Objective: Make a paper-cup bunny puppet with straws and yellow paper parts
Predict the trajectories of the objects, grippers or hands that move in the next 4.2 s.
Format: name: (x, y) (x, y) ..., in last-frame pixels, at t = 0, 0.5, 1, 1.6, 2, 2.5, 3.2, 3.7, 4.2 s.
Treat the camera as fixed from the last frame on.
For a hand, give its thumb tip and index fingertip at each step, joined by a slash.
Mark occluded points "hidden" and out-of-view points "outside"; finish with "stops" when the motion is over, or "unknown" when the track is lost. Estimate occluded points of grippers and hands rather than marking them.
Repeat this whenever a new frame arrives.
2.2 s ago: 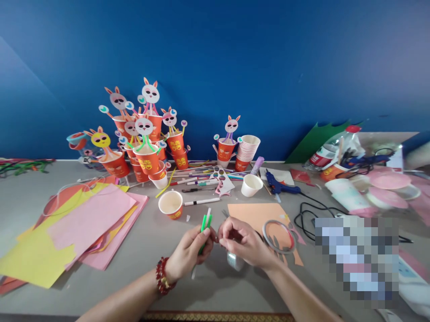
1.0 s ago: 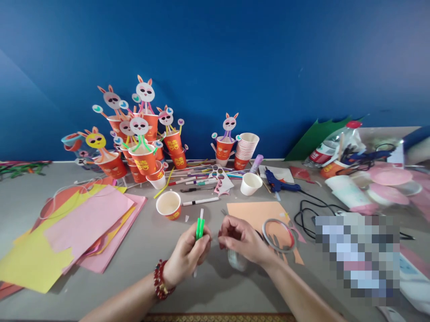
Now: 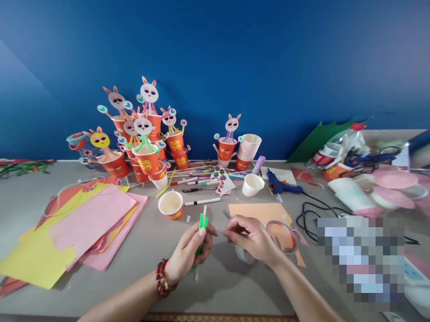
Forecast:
small roll of clear tape: (245, 254) (244, 253) (237, 246) (233, 244) (237, 243) (236, 246) stops
left hand: (206, 227)/(215, 235) (208, 228)/(213, 234) (212, 235)/(213, 246) (212, 236)/(218, 244) (210, 233)/(215, 244) (211, 232)/(213, 244) stops
right hand: (224, 231)/(228, 237) (226, 231)/(231, 235) (216, 225)/(219, 230) (214, 222)/(218, 225) (218, 221)/(222, 224) (213, 227)/(216, 231) stops

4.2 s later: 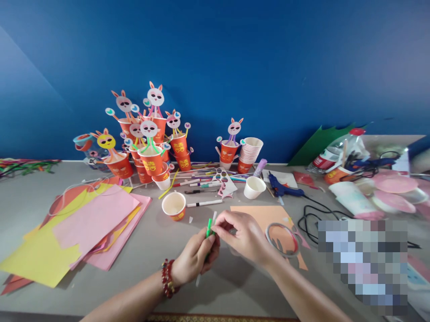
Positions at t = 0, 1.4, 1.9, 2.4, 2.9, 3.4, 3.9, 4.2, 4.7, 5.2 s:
small roll of clear tape: (238, 247) (234, 243) (236, 235) (235, 233) (232, 236) (232, 236) hidden hidden hidden hidden
left hand: (215, 233)/(215, 247) (215, 238)/(218, 251) (219, 243)/(220, 259) (220, 245)/(221, 262) (223, 245)/(220, 262) (225, 247)/(220, 265) (220, 242)/(219, 259) (219, 240)/(218, 255) (217, 239)/(218, 254) (217, 239)/(220, 252)
right hand: (215, 226)/(218, 231) (215, 229)/(219, 222) (218, 239)/(220, 233) (222, 235)/(221, 233) (223, 238)/(222, 240) (223, 242)/(222, 239) (217, 236)/(221, 235) (216, 235)/(219, 235) (221, 227)/(220, 227) (220, 224)/(220, 228)

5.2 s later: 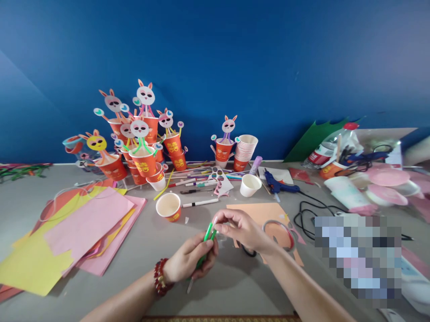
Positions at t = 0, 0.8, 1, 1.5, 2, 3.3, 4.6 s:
bundle of green and white straws: (204, 250) (202, 254) (202, 255) (202, 256) (202, 257) (207, 270) (200, 269)
small roll of clear tape: hidden hidden hidden hidden hidden (211, 237) (202, 229)
left hand: (212, 240)/(215, 253) (212, 238)/(216, 251) (212, 238)/(217, 251) (212, 238)/(218, 251) (212, 240)/(217, 255) (221, 265)/(220, 284) (217, 252)/(217, 276)
right hand: (214, 225)/(215, 228) (215, 223)/(214, 226) (215, 223)/(214, 226) (214, 224)/(214, 227) (215, 218)/(218, 224) (211, 231)/(219, 236) (210, 234)/(212, 237)

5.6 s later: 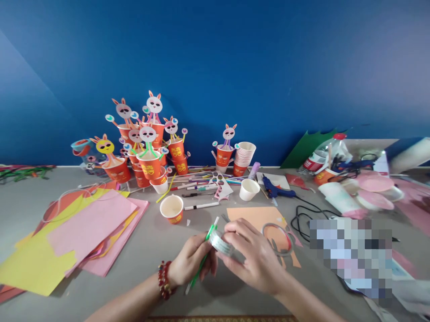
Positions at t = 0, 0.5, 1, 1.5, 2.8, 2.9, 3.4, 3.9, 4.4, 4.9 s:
bundle of green and white straws: (203, 258) (203, 257) (203, 256) (203, 255) (205, 266) (206, 264) (210, 260) (204, 257) (203, 250) (202, 230)
small roll of clear tape: (221, 244) (222, 244) (219, 243) (218, 243) (217, 236) (218, 233) (213, 235) (224, 233) (223, 238) (203, 249)
left hand: (213, 238)/(215, 255) (212, 238)/(216, 245) (209, 235)/(217, 241) (206, 236)/(216, 239) (207, 228)/(215, 236) (211, 240)/(220, 235) (214, 233)/(218, 232) (212, 230)/(214, 229) (210, 228)/(207, 230) (206, 232)/(204, 229)
right hand: (223, 252)/(224, 245) (224, 248)/(220, 245) (216, 248)/(218, 246) (216, 247)/(219, 247) (220, 238)/(217, 238) (221, 235)/(219, 236) (221, 237)/(216, 239) (232, 236)/(228, 236) (229, 242)/(225, 240) (205, 264)/(205, 253)

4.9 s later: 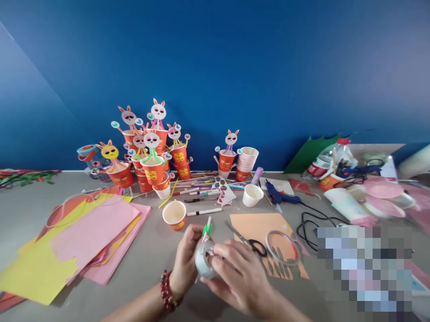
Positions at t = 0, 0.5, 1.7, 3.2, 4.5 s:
bundle of green and white straws: (205, 238) (207, 242) (210, 241) (200, 246) (201, 252)
small roll of clear tape: (206, 259) (214, 270) (217, 266) (217, 235) (219, 230)
left hand: (209, 240)/(208, 236) (204, 243)/(208, 244) (207, 243)/(212, 244) (201, 227)/(203, 233) (206, 228)/(203, 230)
right hand: (209, 274)/(209, 262) (216, 240)/(213, 235) (219, 238)/(219, 241) (222, 241)/(222, 241) (224, 230)/(221, 232)

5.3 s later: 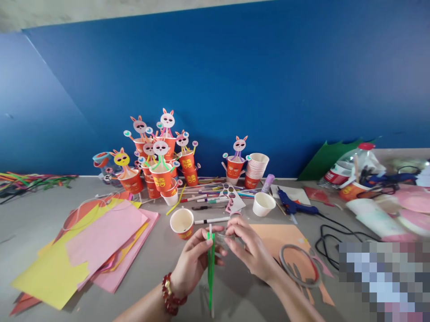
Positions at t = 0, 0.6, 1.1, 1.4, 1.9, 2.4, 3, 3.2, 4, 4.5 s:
bundle of green and white straws: (211, 268) (210, 268) (214, 269) (215, 271) (215, 272) (217, 276) stops
small roll of clear tape: (226, 238) (223, 237) (223, 232) (221, 232) (221, 230) (225, 234) (227, 236) (227, 236) (230, 244) (232, 240)
black-handled scissors: hidden (256, 256) (271, 257) (245, 289) (228, 279) (226, 276) (223, 267) (223, 268) (260, 263) (251, 252)
left hand: (214, 238)/(216, 237) (211, 235)/(215, 235) (207, 234)/(211, 233) (209, 235)/(211, 232) (208, 236)/(211, 232) (209, 238)/(211, 235) (211, 240)/(214, 238) (212, 241)/(215, 238) (213, 246)/(216, 243) (215, 257)/(218, 256)
right hand: (229, 237)/(230, 242) (266, 267)/(271, 268) (274, 261)/(276, 269) (255, 299)/(248, 301) (232, 292)/(236, 300) (227, 286)/(232, 295) (224, 276)/(227, 288) (224, 276)/(228, 287) (240, 264)/(245, 249) (236, 251)/(241, 240)

